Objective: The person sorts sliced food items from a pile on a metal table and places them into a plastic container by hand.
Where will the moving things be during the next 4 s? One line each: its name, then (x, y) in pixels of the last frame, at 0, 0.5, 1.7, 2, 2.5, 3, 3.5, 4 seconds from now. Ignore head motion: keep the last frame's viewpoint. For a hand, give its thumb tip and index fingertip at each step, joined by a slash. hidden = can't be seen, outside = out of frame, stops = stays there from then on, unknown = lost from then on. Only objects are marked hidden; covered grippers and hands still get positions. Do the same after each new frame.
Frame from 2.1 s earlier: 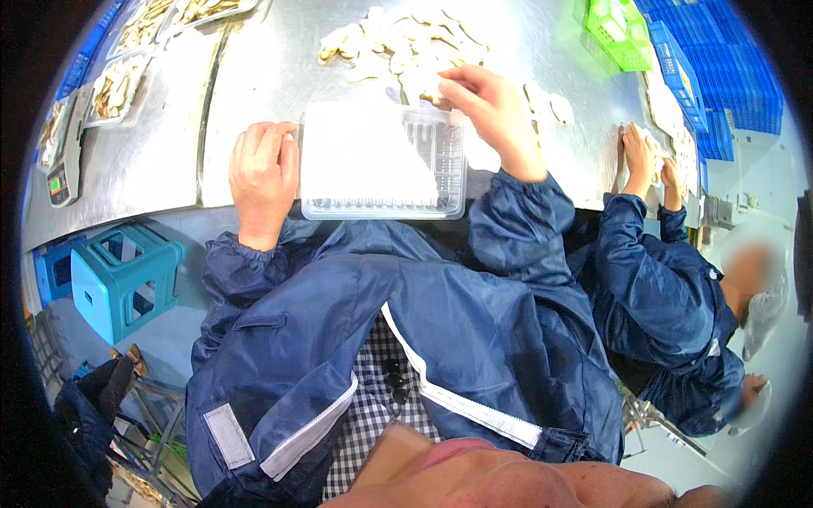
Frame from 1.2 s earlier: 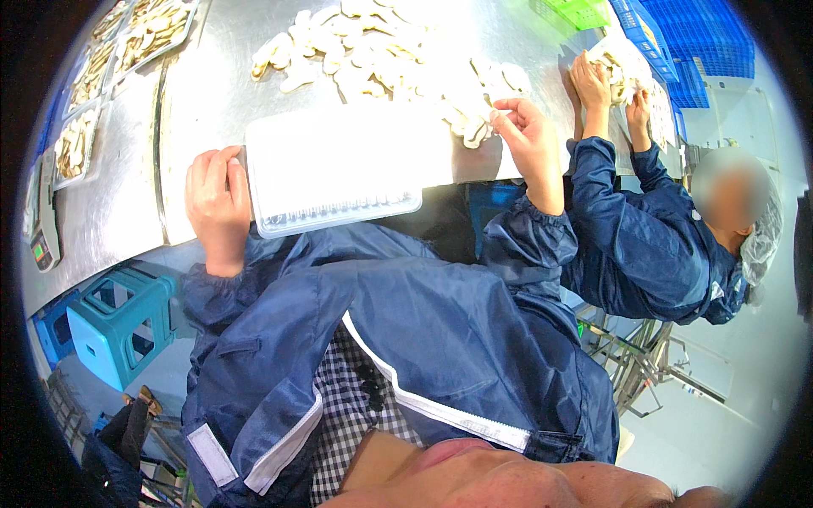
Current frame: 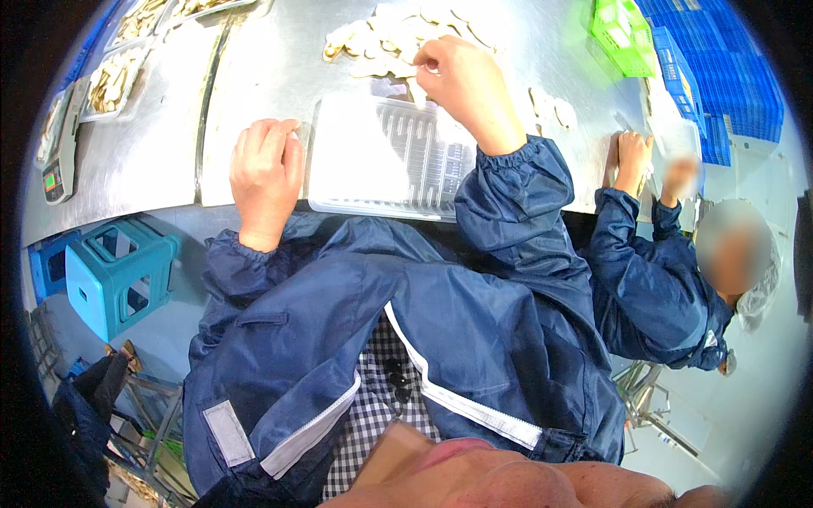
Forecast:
pale oval food slice: hidden hidden (369, 36) (388, 40) (432, 61) (521, 123) (553, 152) (546, 149)
right hand: (426, 58)/(428, 56) (367, 64)/(380, 58) (362, 42)/(375, 26) (393, 39)/(389, 42) (439, 66)/(432, 52) (528, 126)/(521, 113) (568, 153)/(566, 144) (558, 138)/(554, 132)

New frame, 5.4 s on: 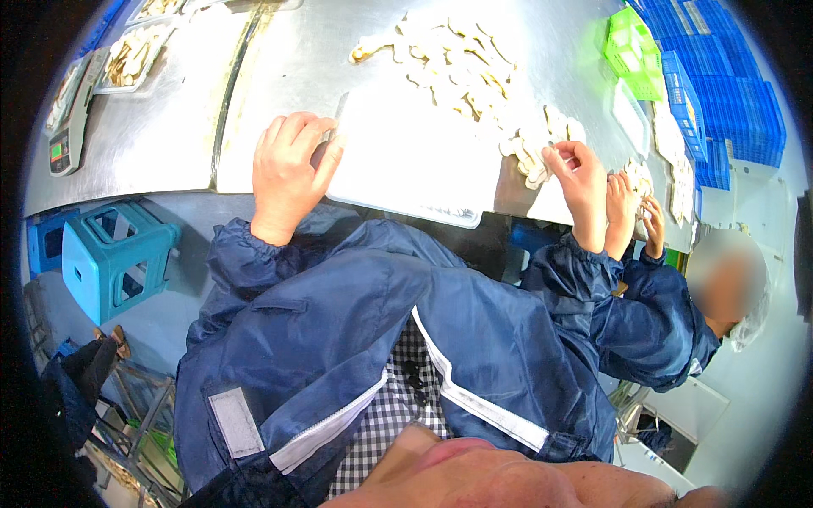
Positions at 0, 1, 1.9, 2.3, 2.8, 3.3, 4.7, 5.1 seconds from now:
narrow pale food slice: hidden (403, 54) (408, 70) (527, 130) hidden hidden hidden hidden
white food slice: hidden hidden hidden hidden hidden (443, 61) (559, 171) (539, 171)
left hand: (338, 140)/(330, 126) (336, 136)/(329, 125) (344, 142)/(335, 127) (341, 148)/(333, 132) (338, 141)/(330, 128) (342, 148)/(335, 132) (329, 164)/(327, 147) (312, 157)/(308, 142)
right hand: (542, 153)/(549, 152) (411, 45)/(416, 48) (407, 74)/(417, 60) (536, 124)/(544, 119) (434, 45)/(448, 37) (462, 65)/(471, 64) (558, 180)/(568, 171) (552, 181)/(556, 181)

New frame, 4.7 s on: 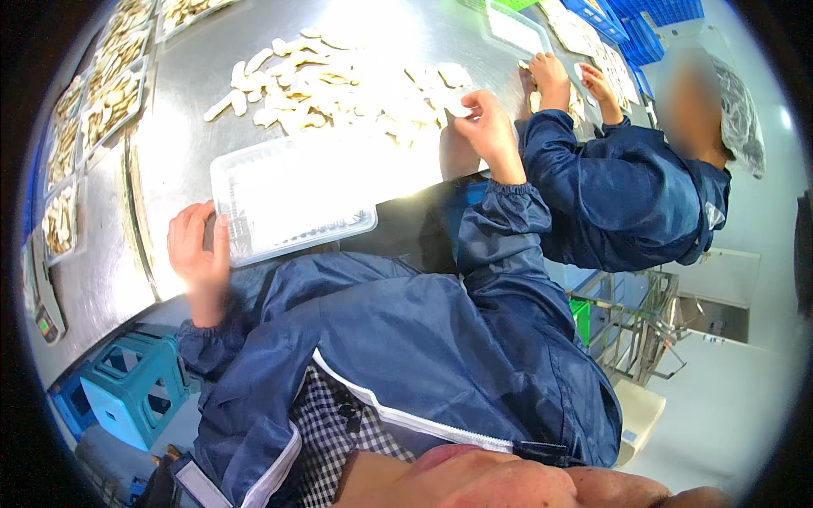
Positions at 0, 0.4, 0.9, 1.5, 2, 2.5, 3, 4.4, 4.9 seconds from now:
white food slice: (457, 108) (435, 118) hidden hidden hidden hidden hidden hidden hidden
left hand: (222, 219)/(213, 205) (207, 220)/(200, 210) (208, 219)/(202, 208) (210, 220)/(206, 209) (204, 224)/(198, 214) (203, 222)/(198, 213) (200, 222)/(196, 215) (216, 223)/(206, 199) (217, 222)/(207, 198)
right hand: (460, 117)/(466, 103) (452, 121)/(460, 119) (446, 87)/(452, 84) (462, 76)/(466, 70) (456, 75)/(460, 69) (457, 73)/(463, 68) (438, 80)/(444, 70) (316, 51)/(318, 48) (319, 45)/(316, 45)

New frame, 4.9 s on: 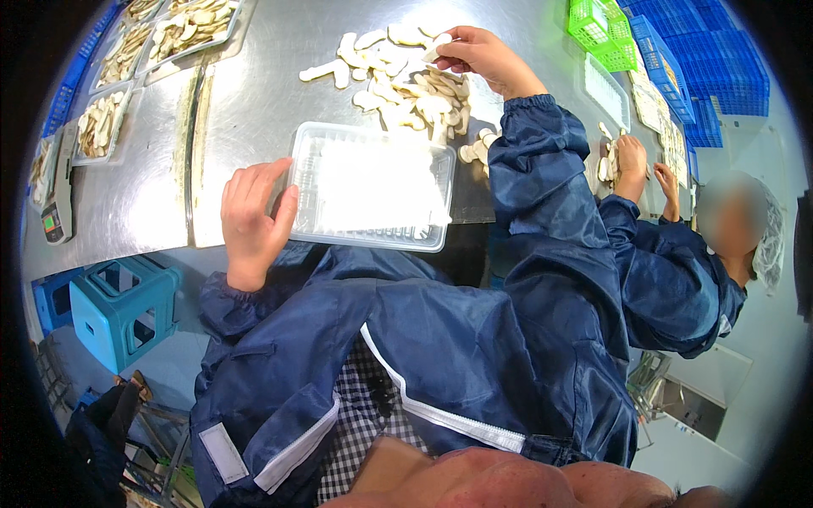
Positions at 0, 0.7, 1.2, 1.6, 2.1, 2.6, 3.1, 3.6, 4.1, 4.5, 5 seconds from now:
pale oblong food slice: (436, 48) (513, 94) (526, 150) hidden hidden hidden hidden hidden hidden hidden hidden
brown-edged pale food slice: (370, 39) (370, 39) (370, 39) (370, 39) (367, 40) (400, 36) (537, 134) (540, 173) hidden hidden hidden
left hand: (291, 188)/(288, 161) (286, 187)/(284, 163) (279, 183)/(277, 162) (282, 187)/(280, 165) (286, 193)/(287, 169) (284, 191)/(285, 167) (279, 190)/(283, 165) (271, 182)/(274, 159) (272, 186)/(274, 165) (281, 191)/(286, 169) (281, 193)/(288, 172)
right hand: (437, 46)/(432, 44) (525, 97)/(525, 94) (534, 156)/(533, 152) (522, 97)/(522, 98) (368, 39)/(373, 32) (403, 49)/(405, 40) (536, 141)/(533, 135) (546, 162)/(545, 159) (520, 149)/(517, 145) (470, 79)/(471, 66) (454, 68)/(460, 68)

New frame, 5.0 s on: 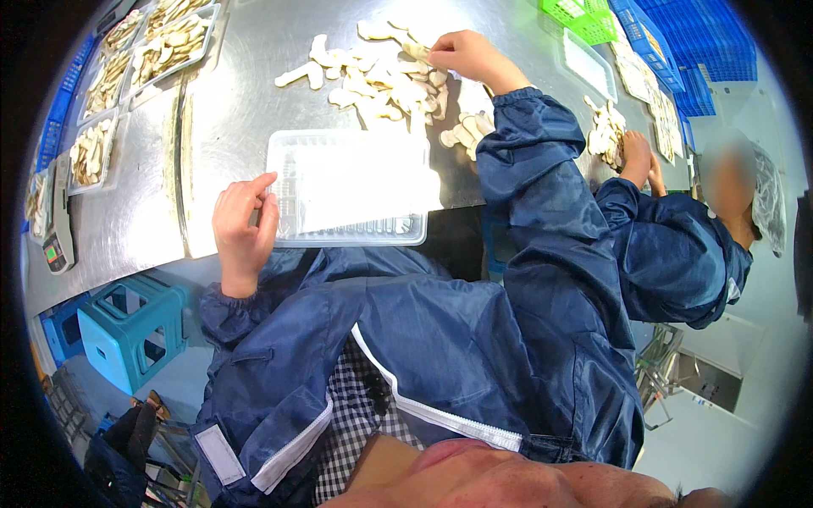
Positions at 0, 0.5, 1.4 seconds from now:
right hand: (427, 56)/(435, 56) (436, 45)/(437, 39) (345, 66)/(353, 47)

